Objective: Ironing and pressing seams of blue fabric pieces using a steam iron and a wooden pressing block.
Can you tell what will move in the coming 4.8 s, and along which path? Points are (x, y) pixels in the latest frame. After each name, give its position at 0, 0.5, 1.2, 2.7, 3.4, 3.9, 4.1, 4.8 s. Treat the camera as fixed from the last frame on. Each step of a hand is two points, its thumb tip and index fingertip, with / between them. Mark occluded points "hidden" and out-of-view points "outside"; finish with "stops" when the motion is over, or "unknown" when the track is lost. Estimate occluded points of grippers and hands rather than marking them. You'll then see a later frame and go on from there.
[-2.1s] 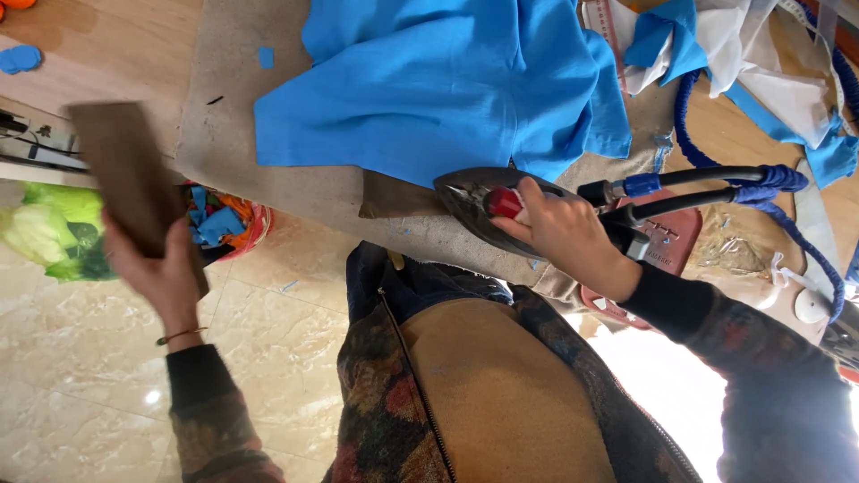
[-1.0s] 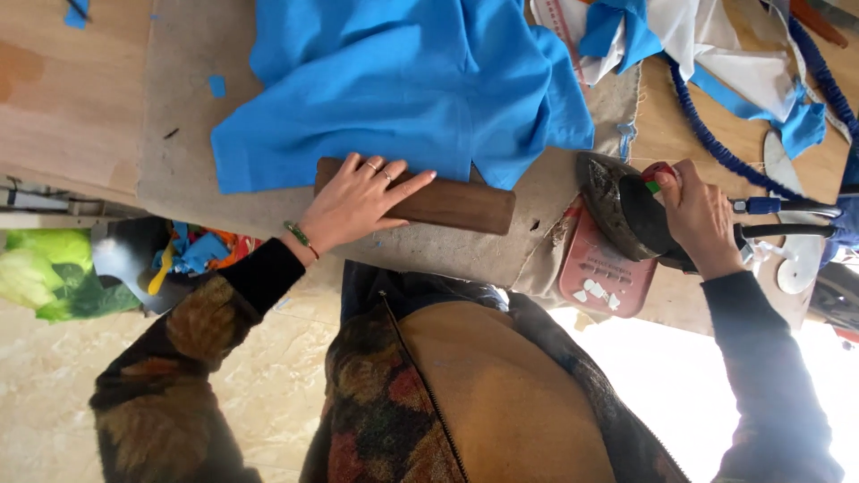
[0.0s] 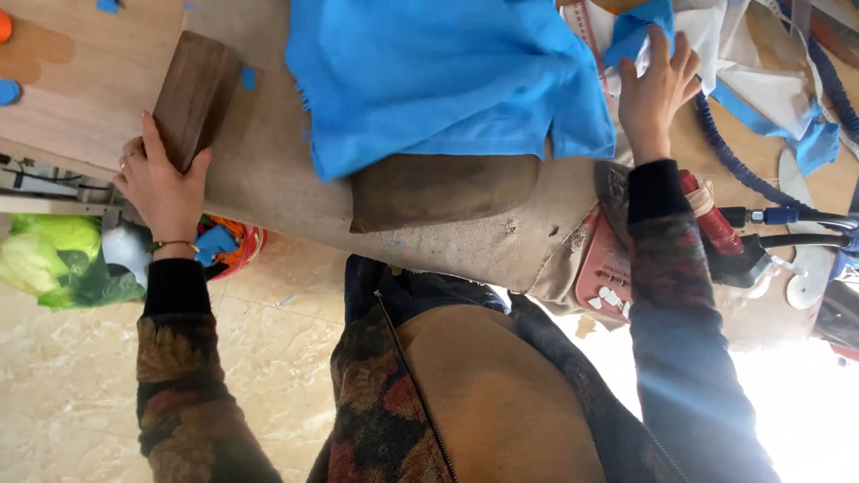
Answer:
steam iron with red handle: (691, 225) (691, 225) (664, 220) (461, 179) (460, 190) (502, 200) (523, 204) (646, 228)
wooden pressing block: (185, 118) (177, 131) (177, 131) (177, 131) (176, 118) (167, 107) (286, 100) (442, 168)
left hand: (207, 153)/(145, 116) (340, 162)/(318, 158) (320, 163)/(309, 151) (322, 173)/(302, 156) (195, 131)/(132, 115) (209, 137)/(128, 121) (304, 160)/(234, 112) (448, 197)/(444, 140)
right hand: (624, 66)/(642, 39) (545, 161)/(548, 137) (664, 203)/(688, 184) (432, 196)/(467, 167) (432, 205)/(480, 185) (484, 213)/(522, 184) (509, 219)/(541, 189) (635, 228)/(653, 200)

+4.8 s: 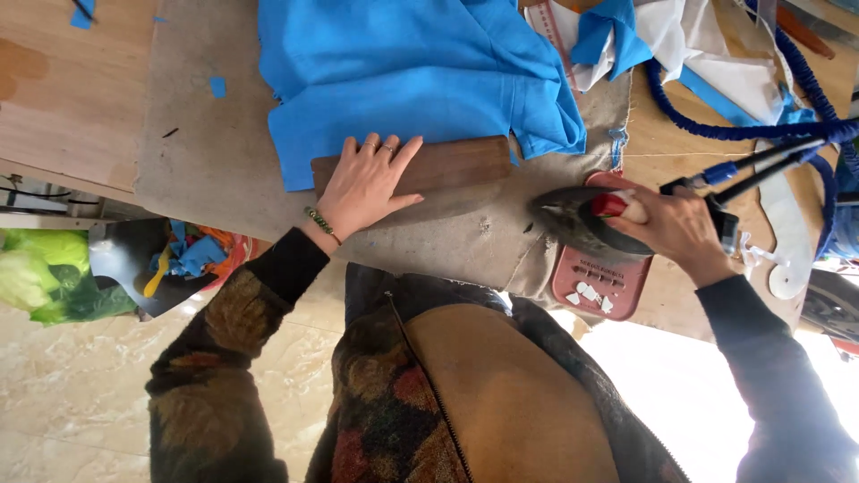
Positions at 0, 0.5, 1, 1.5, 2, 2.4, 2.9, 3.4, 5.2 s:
steam iron with red handle: (620, 219) (635, 215) (648, 221) stops
wooden pressing block: (413, 166) (413, 165) (192, 108) (172, 130) stops
blue fabric garment: (416, 74) (416, 74) (416, 74) (410, 85) (412, 70) (387, 64) (374, 44) (375, 38) (474, 103)
left hand: (422, 196)/(415, 138) (423, 194)/(415, 137) (227, 133)/(164, 109) (300, 147)/(271, 133) (315, 134)/(301, 138) (159, 72)/(155, 45) (119, 56)/(127, 15) (157, 36)/(162, 82) (435, 199)/(430, 194)
right hand: (612, 220)/(628, 192) (643, 200)/(654, 178) (528, 183)/(534, 139) (545, 147)/(533, 125) (563, 98)/(556, 82) (584, 62)/(590, 53) (576, 73)/(590, 45) (581, 71)/(574, 91) unknown

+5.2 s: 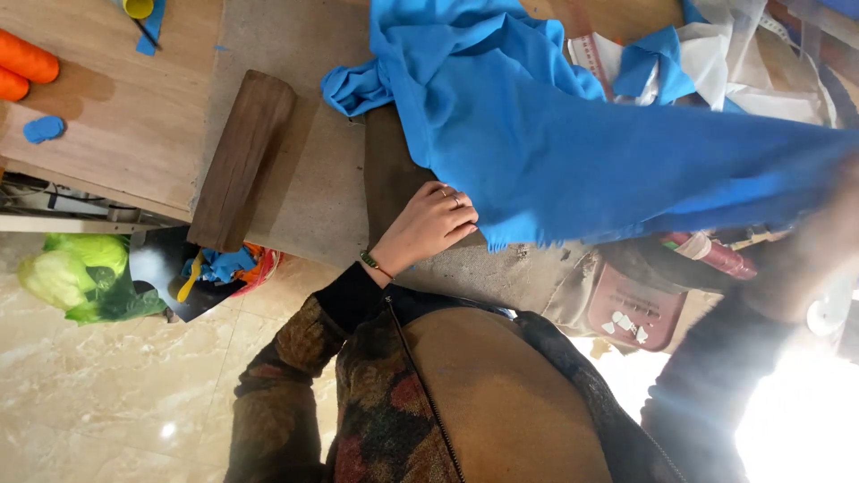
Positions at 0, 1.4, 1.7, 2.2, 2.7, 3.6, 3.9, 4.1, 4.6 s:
steam iron with red handle: (687, 260) (687, 260) (687, 260) (687, 260) (610, 281) (482, 178) (483, 182) (520, 212) (678, 265)
blue fabric garment: (523, 134) (480, 119) (481, 122) (481, 122) (481, 122) (463, 97) (462, 98) (480, 120) (480, 120)
left hand: (476, 222)/(471, 217) (367, 118)/(347, 116) (433, 167)/(422, 138) (467, 254)/(470, 209) (449, 247)/(448, 217) (364, 116)/(363, 128) (358, 115)/(358, 117) (316, 120)/(307, 109) (271, 155)/(209, 127)

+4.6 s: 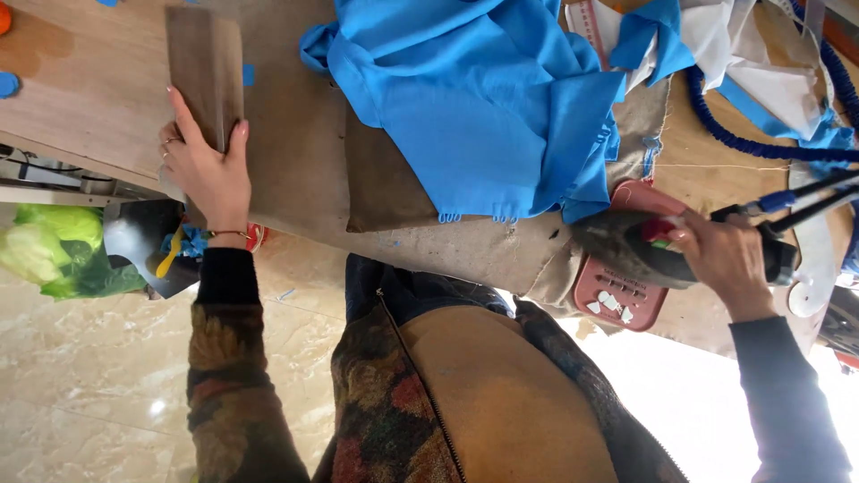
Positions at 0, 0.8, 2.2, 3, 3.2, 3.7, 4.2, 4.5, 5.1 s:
steam iron with red handle: (667, 248) (672, 252) (675, 250) (652, 261) stops
wooden pressing block: (207, 107) (430, 159) (198, 185) stops
blue fabric garment: (470, 105) (470, 105) (473, 94) (412, 35) (386, 10) (294, 21) (390, 19) (379, 60) (338, 71)
left hand: (247, 123)/(176, 90) (433, 191)/(469, 144) (367, 85)/(351, 91) outside (142, 46)/(148, 43) outside outside (106, 60)/(112, 30) (152, 94)/(156, 81)
right hand: (676, 232)/(681, 226) (693, 240)/(695, 250) (674, 261)/(685, 250) (508, 165)/(538, 84) (398, 134)/(419, 63) (361, 165)/(383, 92) (668, 36)/(675, 21) (678, 10)/(682, 18) (488, 150)/(493, 118)

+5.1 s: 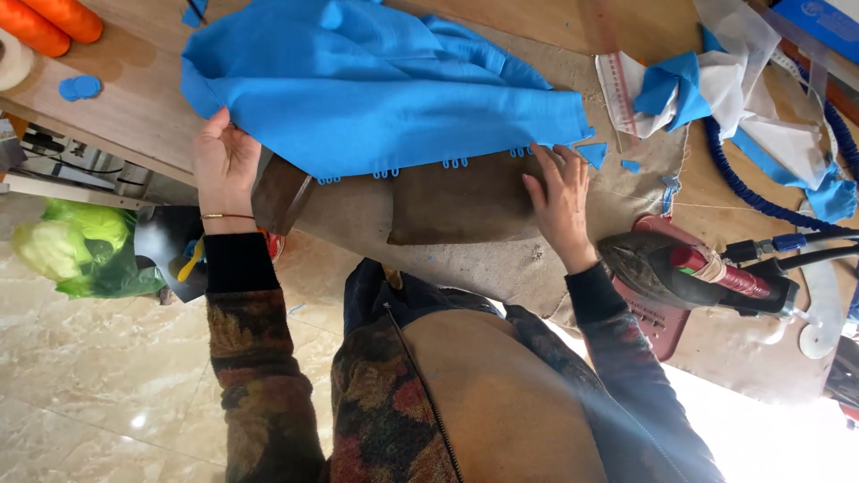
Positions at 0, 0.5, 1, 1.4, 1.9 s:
blue fabric garment: (389, 97) (383, 97) (382, 96) (373, 90) (457, 137)
left hand: (220, 106)/(224, 94) (221, 106)/(228, 94) (226, 103)/(229, 86) (403, 191)/(411, 181) (415, 158)/(420, 117)
right hand: (524, 175)/(530, 146) (458, 186)/(462, 155) (386, 196)/(385, 163) (390, 185)/(417, 126) (660, 227)/(658, 217)

